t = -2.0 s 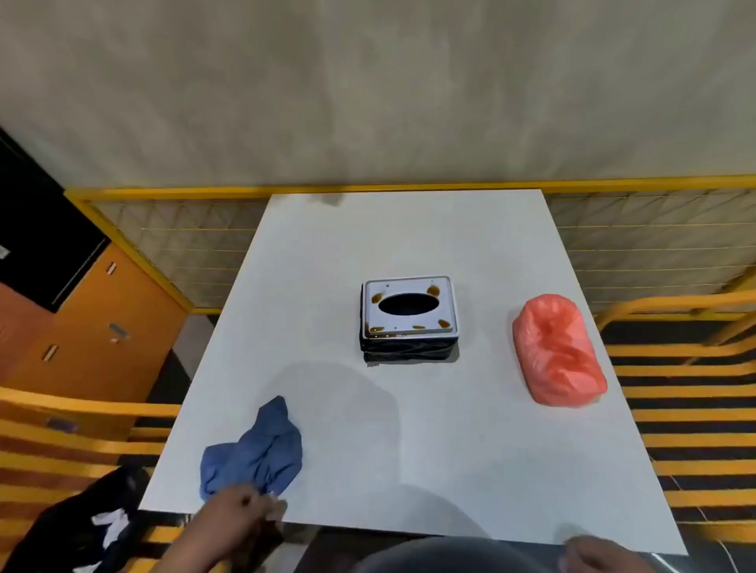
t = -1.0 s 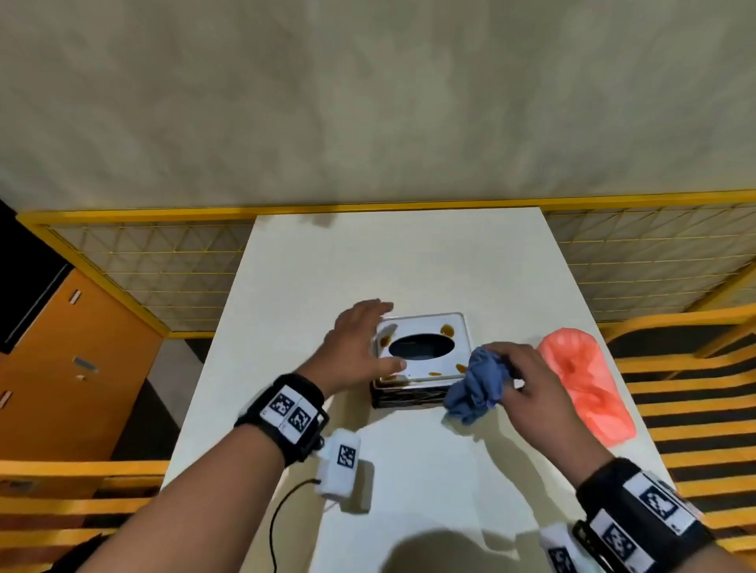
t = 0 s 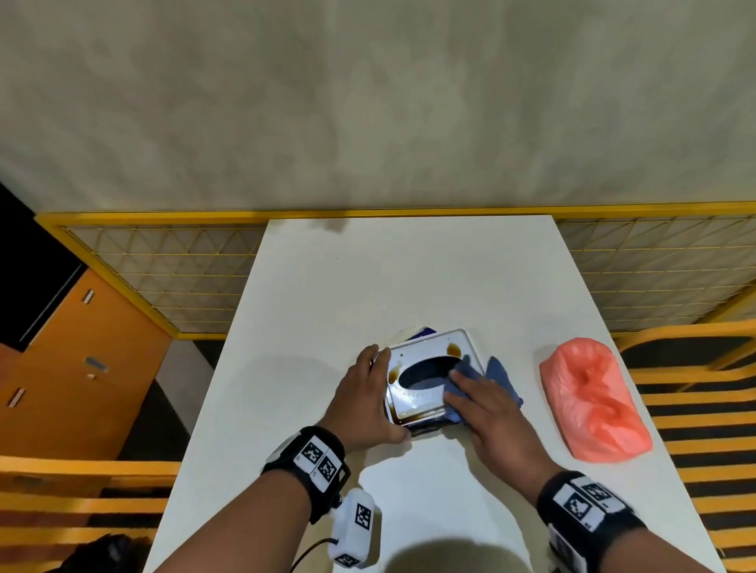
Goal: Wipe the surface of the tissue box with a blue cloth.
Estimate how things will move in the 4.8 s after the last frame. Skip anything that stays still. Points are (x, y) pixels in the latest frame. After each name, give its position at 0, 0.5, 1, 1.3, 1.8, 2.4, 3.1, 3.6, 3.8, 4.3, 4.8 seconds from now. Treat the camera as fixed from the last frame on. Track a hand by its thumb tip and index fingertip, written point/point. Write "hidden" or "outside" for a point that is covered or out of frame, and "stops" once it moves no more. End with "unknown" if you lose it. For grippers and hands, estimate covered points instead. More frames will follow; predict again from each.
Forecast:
blue cloth: (482, 380) (481, 388) (467, 493) (447, 420) (458, 413) (452, 415) (444, 409) (431, 434) (426, 487) (461, 422) (438, 416)
black tissue box with white lid: (430, 379) (431, 380) (418, 409) (404, 403) (406, 401) (404, 402) (396, 406) (409, 420) (407, 423) (406, 428) (402, 431)
left hand: (410, 434)/(386, 347) (404, 434)/(390, 350) (364, 409)/(393, 343) (438, 498)/(419, 434) (428, 483)/(415, 446) (418, 487)/(420, 450) (397, 497)/(414, 455) (350, 489)/(383, 453) (392, 516)/(397, 454) (405, 502)/(403, 462) (391, 500)/(399, 459)
right hand: (468, 419)/(447, 395) (449, 432)/(424, 404) (478, 492)/(449, 464) (459, 458)/(438, 431) (468, 398)/(450, 385) (463, 424)/(445, 396) (437, 444)/(417, 421) (440, 469)/(423, 448) (427, 497)/(409, 468) (468, 410)/(446, 395) (449, 432)/(425, 410)

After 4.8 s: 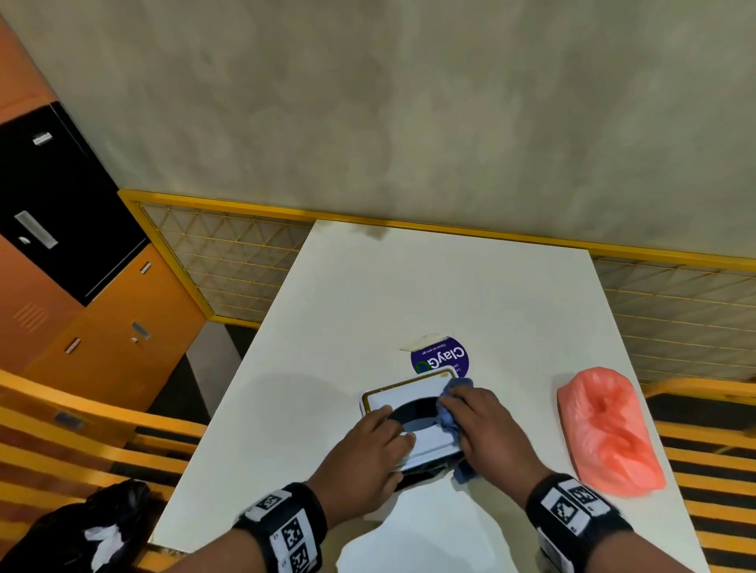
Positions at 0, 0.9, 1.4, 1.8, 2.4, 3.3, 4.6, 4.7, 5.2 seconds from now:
blue cloth: (454, 413) (519, 467) (480, 458) (474, 469) (474, 471) (477, 423) (456, 411) (454, 425) (457, 409)
black tissue box with white lid: (416, 425) (423, 435) (427, 435) (427, 434) (427, 436) (429, 440) (420, 439) stops
left hand: (398, 484)/(411, 447) (395, 475)/(398, 444) (435, 479)/(427, 457) (436, 478)/(426, 456) (438, 479)/(429, 456) (434, 487)/(424, 463) (450, 509)/(419, 426) (449, 509)/(417, 428) (447, 512)/(417, 434)
right hand: (462, 429)/(442, 406) (520, 410)/(513, 413) (477, 456)/(481, 451) (472, 470)/(473, 470) (478, 480)/(478, 478) (498, 434)/(488, 429) (463, 404)/(458, 403) (467, 431)/(463, 430) (466, 403)/(461, 399)

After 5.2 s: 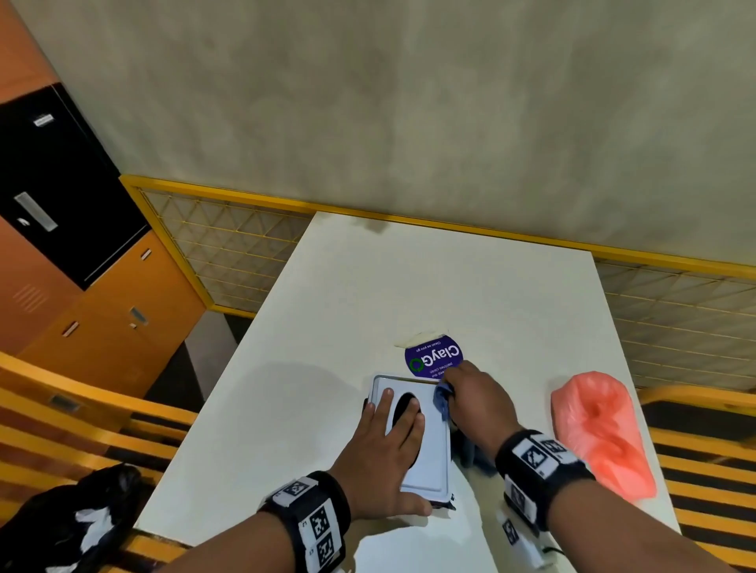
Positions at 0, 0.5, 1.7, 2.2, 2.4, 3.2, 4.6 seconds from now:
blue cloth: (446, 408) (470, 446) (456, 445) (455, 444) (449, 484) (440, 458) (540, 419)
black tissue box with white lid: (410, 437) (417, 436) (402, 437) (399, 439) (394, 442) (392, 442) (425, 433)
left hand: (431, 510)/(405, 430) (367, 465)/(410, 423) (416, 479)/(414, 395) (367, 473)/(405, 415) (367, 504)/(421, 421) (402, 500)/(405, 402) (443, 511)/(439, 438)
right hand: (456, 401)/(451, 398) (485, 449)/(485, 449) (468, 450)/(462, 451) (465, 438)/(456, 432) (456, 477)/(450, 474) (454, 470)/(451, 469) (563, 393)/(559, 371)

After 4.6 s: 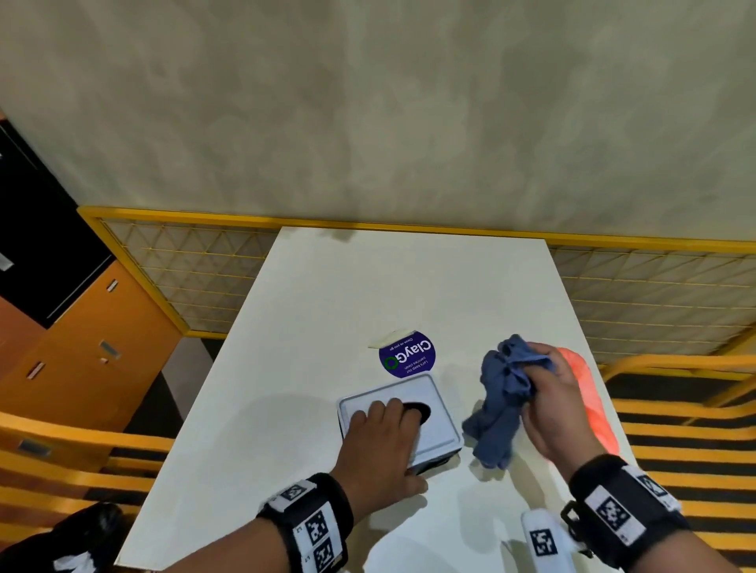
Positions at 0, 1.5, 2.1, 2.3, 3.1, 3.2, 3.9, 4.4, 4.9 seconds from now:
blue cloth: (502, 397) (357, 394) (354, 441) (371, 379) (408, 421) (397, 403) (380, 402) (363, 439) (374, 432)
black tissue box with white lid: (399, 425) (372, 434) (368, 431) (373, 431) (373, 431) (374, 431) (371, 436) (374, 433) (376, 434)
left hand: (421, 496)/(414, 428) (376, 478)/(362, 424) (372, 474)/(360, 431) (375, 479)/(361, 425) (374, 480)/(363, 423) (373, 480)/(362, 425) (371, 482)/(369, 437) (368, 481)/(364, 428) (371, 476)/(367, 434)
right hand: (520, 369)/(515, 349) (377, 394)/(363, 394) (373, 450)/(348, 432) (383, 383)/(366, 372) (407, 445)/(386, 433) (408, 403)/(391, 391) (350, 432)/(331, 427) (384, 443)/(370, 426) (397, 458)/(395, 365)

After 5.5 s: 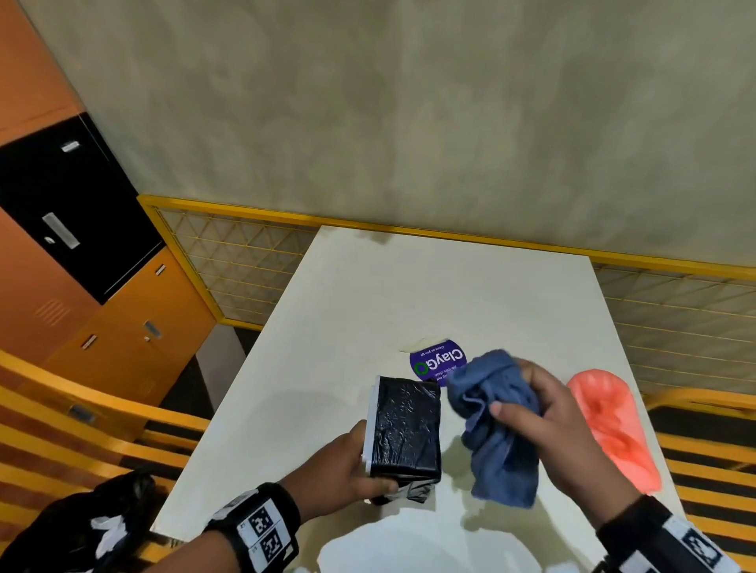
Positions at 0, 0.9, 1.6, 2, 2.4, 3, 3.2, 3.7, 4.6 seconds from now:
blue cloth: (496, 423) (423, 461) (437, 453) (537, 404) (457, 435) (411, 441) (412, 436) (427, 421) (436, 404)
black tissue box with white lid: (404, 435) (397, 440) (402, 436) (416, 451) (418, 448) (432, 437) (428, 438) (425, 442) (419, 452)
left hand: (397, 485)/(390, 426) (398, 483)/(390, 432) (393, 417)/(393, 427) (388, 453)/(399, 422) (377, 490)/(389, 438) (431, 514)/(404, 432) (418, 506)/(397, 423) (403, 498)/(407, 442) (406, 496)/(411, 440)
right hand: (494, 413)/(500, 394) (406, 414)/(387, 386) (434, 395)/(424, 365) (554, 387)/(544, 359) (469, 464)/(451, 429) (422, 485)/(395, 454) (420, 482)/(397, 454) (424, 463)/(403, 436) (440, 431)/(423, 404)

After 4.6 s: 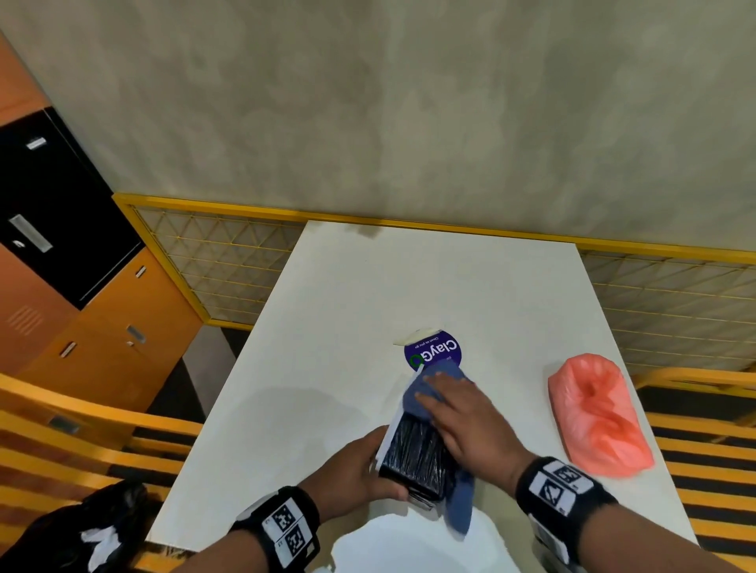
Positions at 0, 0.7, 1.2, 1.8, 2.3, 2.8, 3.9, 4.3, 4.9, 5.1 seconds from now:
blue cloth: (435, 396) (434, 383) (438, 383) (416, 466) (469, 479) (529, 463) (453, 368) (444, 390) (474, 415) (484, 429)
black tissue box with white lid: (419, 444) (421, 440) (422, 442) (431, 425) (466, 400) (479, 394) (431, 417) (428, 419) (436, 410) (442, 407)
left hand: (408, 489)/(411, 432) (405, 488)/(409, 431) (406, 487)/(411, 432) (406, 484)/(420, 435) (465, 415)/(433, 382) (491, 421)/(460, 333) (450, 465)/(402, 387) (444, 463)/(412, 393) (449, 465)/(403, 389) (450, 470)/(408, 387)
right hand: (439, 422)/(421, 396) (439, 398)/(426, 370) (443, 410)/(424, 381) (419, 500)/(395, 485) (490, 496)/(461, 472) (558, 487)/(517, 453) (468, 399)/(447, 367) (451, 421)/(428, 388) (472, 384)/(456, 356) (483, 371)/(466, 362)

